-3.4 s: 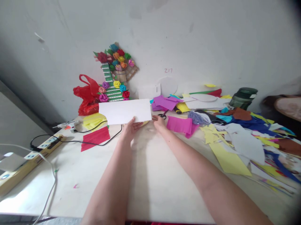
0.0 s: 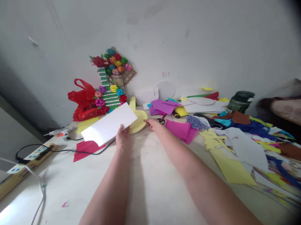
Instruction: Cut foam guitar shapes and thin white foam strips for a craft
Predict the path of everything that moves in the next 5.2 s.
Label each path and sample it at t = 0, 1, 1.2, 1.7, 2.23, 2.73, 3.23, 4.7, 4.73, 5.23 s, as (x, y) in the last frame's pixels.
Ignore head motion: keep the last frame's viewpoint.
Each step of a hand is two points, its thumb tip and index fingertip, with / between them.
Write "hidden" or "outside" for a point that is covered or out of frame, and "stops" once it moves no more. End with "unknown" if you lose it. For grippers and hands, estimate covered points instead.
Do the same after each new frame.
white foam sheet: (110, 125) (126, 119) (128, 119) (142, 112) (145, 110) (148, 106) (140, 125) (105, 110) (105, 110) (114, 110)
yellow foam guitar shape: (138, 121) (168, 109) stops
black power cable: (98, 153) (98, 153) (98, 153) (98, 153) (87, 168) (88, 173) (85, 173) stops
teal and purple paper stack: hidden hidden hidden (126, 119) (126, 119) (126, 119) (126, 119) (139, 114) stops
left hand: (123, 126)/(122, 123) (136, 125)/(136, 124) (138, 126)/(137, 125) (133, 127)/(128, 125) (111, 141)/(113, 138) (124, 130)/(121, 131) unknown
right hand: (144, 121)/(146, 121) (171, 113)/(169, 117) (163, 111)/(159, 119) (154, 120)/(155, 117) (159, 118)/(159, 115) (164, 115)/(163, 112) (158, 121)/(157, 114) (139, 118)/(139, 119) (139, 119)/(138, 119) (137, 121)/(138, 117)

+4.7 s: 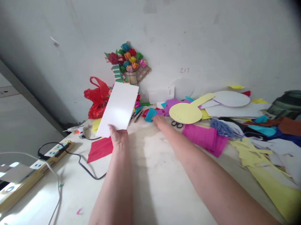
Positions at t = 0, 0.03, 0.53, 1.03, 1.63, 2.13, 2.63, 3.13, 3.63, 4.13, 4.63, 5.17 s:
white foam sheet: (119, 109) (119, 109) (129, 109) (145, 122) (163, 138) (169, 140) stops
black scissors: (177, 124) (177, 124) (177, 124) (176, 124) (177, 123) (177, 123) (177, 123) (177, 123) (177, 123) (180, 117) (177, 121) (177, 121)
magenta crepe paper: (205, 138) (205, 138) (205, 138) (205, 138) (204, 133) (201, 130) (202, 130) (203, 131) (204, 132) (206, 132) stops
left hand: (108, 123)/(111, 118) (108, 123)/(111, 118) (118, 119)/(117, 116) unknown
right hand: (153, 119)/(153, 120) (153, 119)/(153, 120) (151, 122)/(151, 117) (178, 124)/(177, 123) (193, 130)/(194, 124) (194, 128)/(194, 122) (198, 126)/(194, 122) unknown

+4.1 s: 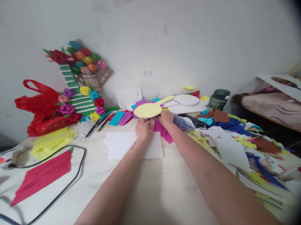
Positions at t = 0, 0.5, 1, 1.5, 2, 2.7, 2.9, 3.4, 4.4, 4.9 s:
yellow and black utility knife: hidden (159, 115) (159, 115) (160, 113) (170, 104) (138, 113) (134, 116) (141, 127) (118, 154) (115, 152)
left hand: (152, 124)/(151, 125) (150, 125)/(148, 120) (150, 124)/(146, 119) (149, 124)/(144, 119) (149, 124)/(146, 120) (136, 110)/(139, 109) (128, 112)/(133, 111) (133, 122)/(139, 120) (103, 140)/(111, 139) (98, 142)/(107, 139)
right hand: (160, 115)/(161, 115) (162, 119)/(162, 118) (157, 119)/(162, 116) (159, 115)/(163, 115) (170, 100)/(172, 103) unknown

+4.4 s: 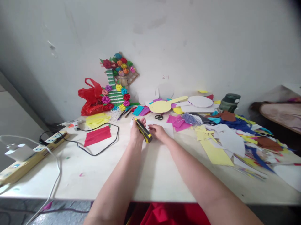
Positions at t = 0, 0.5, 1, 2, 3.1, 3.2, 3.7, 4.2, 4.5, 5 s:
white foam sheet: (153, 131) (153, 131) (153, 131) (153, 131) (152, 128) (151, 128) (142, 129) (143, 126) (147, 129) (154, 110)
yellow and black utility knife: (142, 129) (142, 127) (142, 127) (147, 125) (172, 122) (173, 121) (168, 122) (174, 120) (170, 120) (169, 118)
left hand: (135, 118)/(139, 119) (130, 120)/(137, 118) (133, 119)/(140, 117) (139, 117)/(144, 117) (151, 126)/(146, 123) (148, 125)/(143, 123) (128, 126)/(123, 122) (125, 121)/(121, 119) (130, 117)/(127, 115) (136, 113)/(141, 117)

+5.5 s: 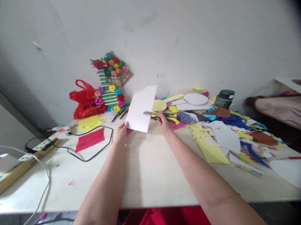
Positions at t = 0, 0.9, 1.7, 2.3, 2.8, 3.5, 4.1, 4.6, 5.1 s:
white foam sheet: (142, 109) (158, 129) stops
yellow and black utility knife: (165, 116) (156, 121) (154, 119) (151, 122) stops
left hand: (129, 121)/(130, 121) (138, 125)/(139, 123) (141, 139)/(136, 125) (140, 143)/(134, 129) unknown
right hand: (160, 112)/(158, 112) (146, 120)/(147, 117) (143, 120)/(145, 118) (140, 124)/(140, 122) (138, 122)/(139, 122) stops

